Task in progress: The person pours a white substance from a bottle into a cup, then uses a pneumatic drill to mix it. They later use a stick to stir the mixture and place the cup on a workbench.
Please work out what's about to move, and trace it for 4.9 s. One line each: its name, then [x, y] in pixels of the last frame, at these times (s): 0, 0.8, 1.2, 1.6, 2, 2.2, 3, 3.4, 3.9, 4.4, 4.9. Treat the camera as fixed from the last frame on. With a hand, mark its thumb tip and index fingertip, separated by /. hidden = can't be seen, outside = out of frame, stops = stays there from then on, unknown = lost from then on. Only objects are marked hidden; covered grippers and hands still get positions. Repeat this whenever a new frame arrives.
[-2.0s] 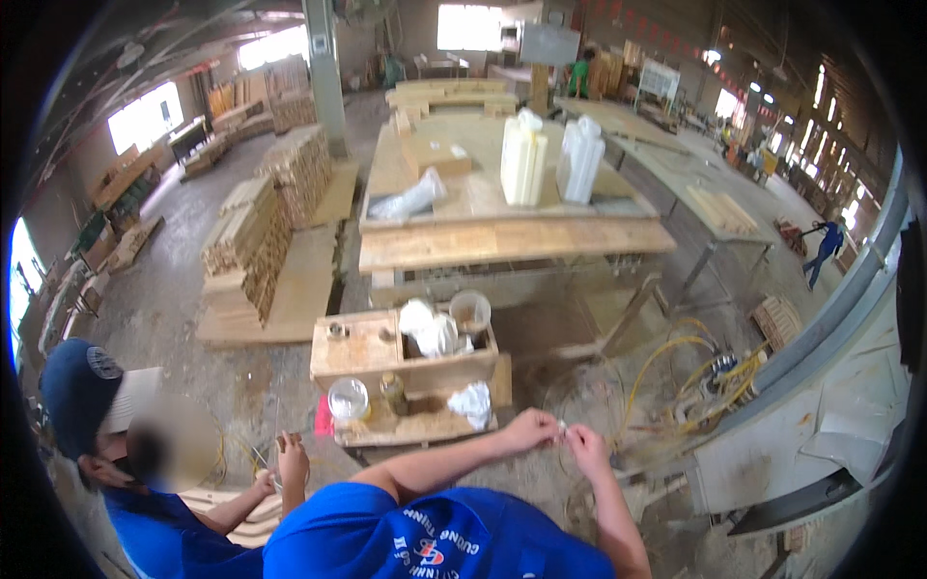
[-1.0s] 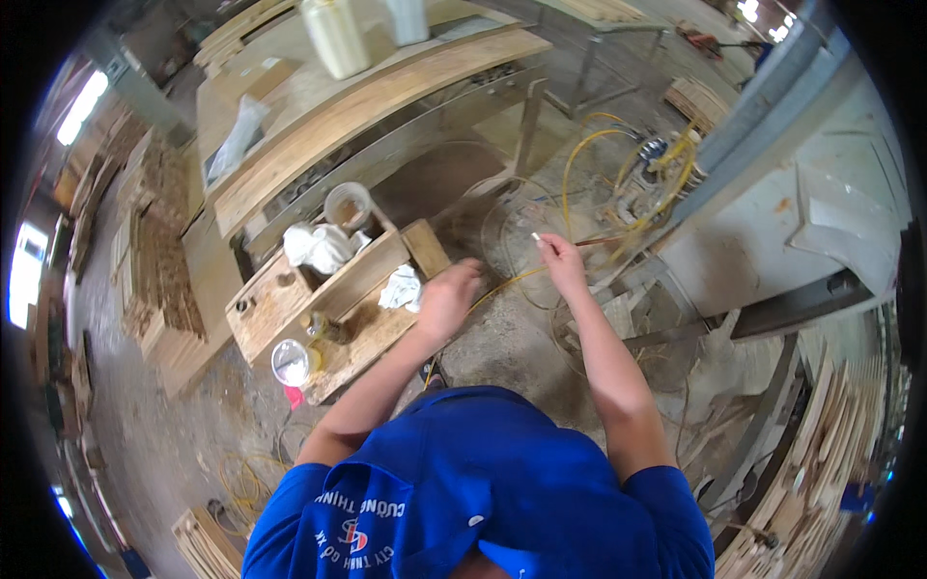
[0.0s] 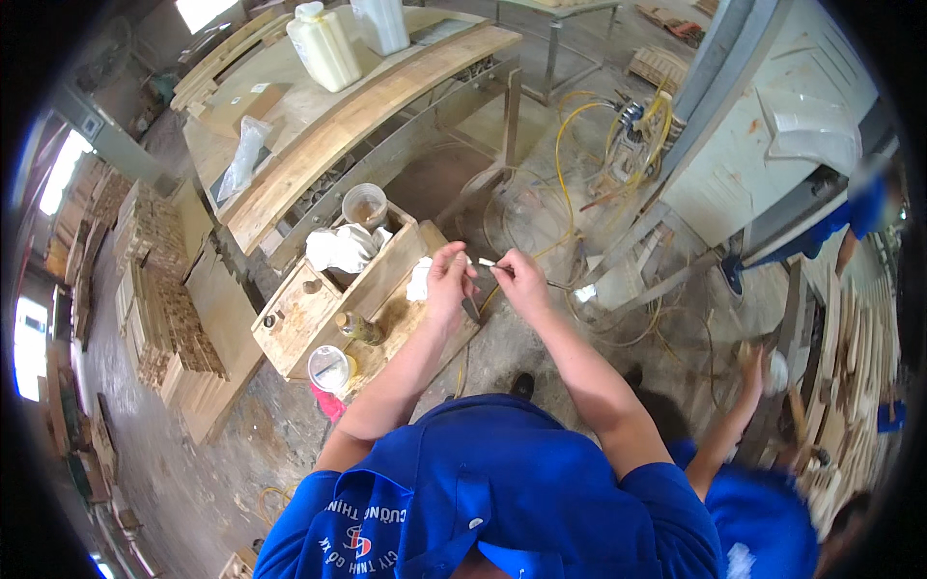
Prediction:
thin metal mixing rod with white tip: [537, 279] [625, 381] [675, 468] [691, 540] [697, 543] [710, 522] [740, 372] [731, 353] [720, 348] [733, 340] [677, 350]
gray pneumatic drill with air hose: hidden [822, 452] [822, 452] [822, 452] [822, 452] [822, 452] [822, 452] [820, 459] [814, 451] [837, 430] [754, 396]
left hand: [462, 255]/[467, 251] [476, 305]/[477, 319] [546, 354]/[533, 378] [603, 417]/[596, 419] [608, 398]/[603, 383] [649, 414]/[652, 402] [763, 354]/[766, 350] [750, 320]/[752, 321] [735, 320]/[737, 319] [744, 343]/[743, 343] [699, 345]/[697, 341]
right hand: [495, 269]/[504, 266] [671, 358]/[659, 349] [715, 466]/[711, 457] [717, 537]/[716, 533] [723, 543]/[722, 538] [734, 519]/[732, 515] [809, 421]/[812, 423] [823, 438]/[821, 456] [816, 440]/[812, 441] [819, 444]/[813, 445] [770, 429]/[779, 410]

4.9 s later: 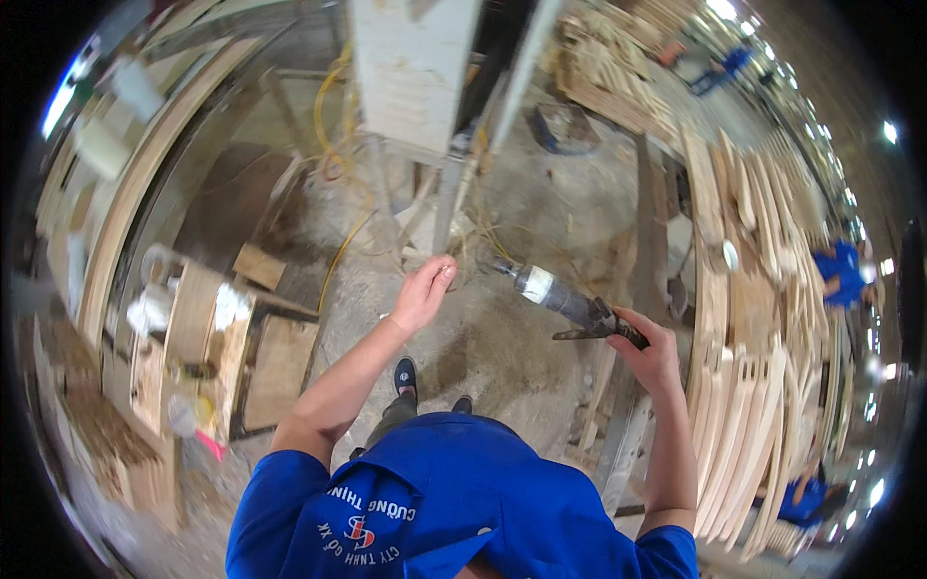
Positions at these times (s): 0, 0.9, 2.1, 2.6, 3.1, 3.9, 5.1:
thin metal mixing rod with white tip: [424, 287] [339, 382] [321, 391] [380, 364] [403, 356] [420, 339] [395, 342]
gray pneumatic drill with air hose: [569, 304] [507, 364] [436, 406] [437, 379] [411, 351] [417, 342] [381, 347]
left hand: [451, 271]/[454, 266] [387, 363]/[394, 350] [376, 390]/[378, 375] [409, 371]/[412, 361] [420, 352]/[419, 345] [437, 339]/[438, 335] [406, 339]/[404, 334]
right hand: [613, 340]/[620, 311] [581, 374]/[576, 344] [510, 413]/[497, 383] [489, 374]/[472, 351] [437, 344]/[424, 341] [432, 335]/[430, 332] [391, 337]/[392, 336]

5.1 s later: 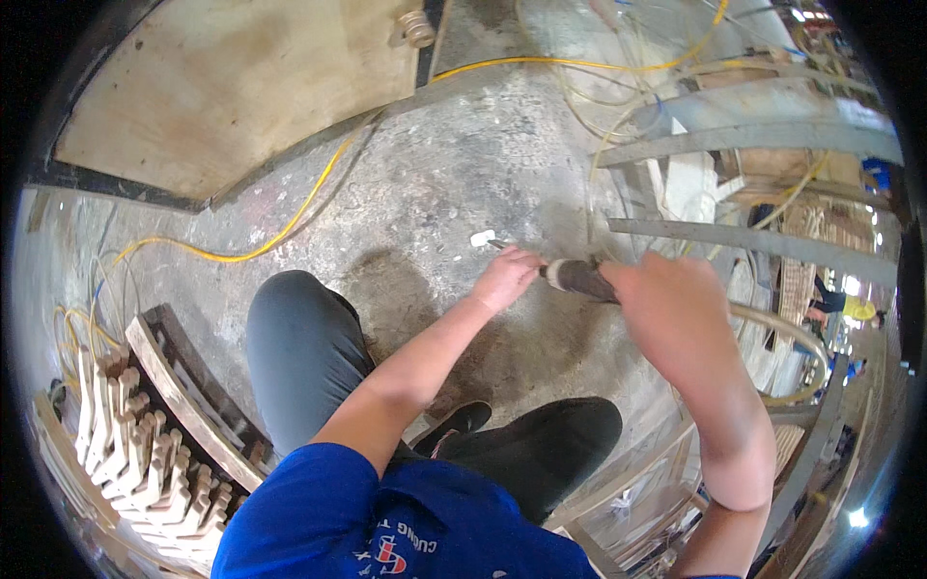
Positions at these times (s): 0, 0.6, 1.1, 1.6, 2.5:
thin metal mixing rod with white tip: [510, 252] [516, 246] [542, 214] [528, 227] [532, 240]
gray pneumatic drill with air hose: [585, 279] [601, 271] [634, 250] [611, 238] [635, 250]
left hand: [533, 269]/[540, 259] [543, 253]/[551, 241] [564, 227]/[569, 212] [574, 249]/[571, 212] [614, 264]/[609, 221]
right hand: [636, 290]/[625, 284] [665, 287]/[655, 278] [683, 269]/[675, 244] [657, 250]/[661, 245] [620, 249]/[653, 231]

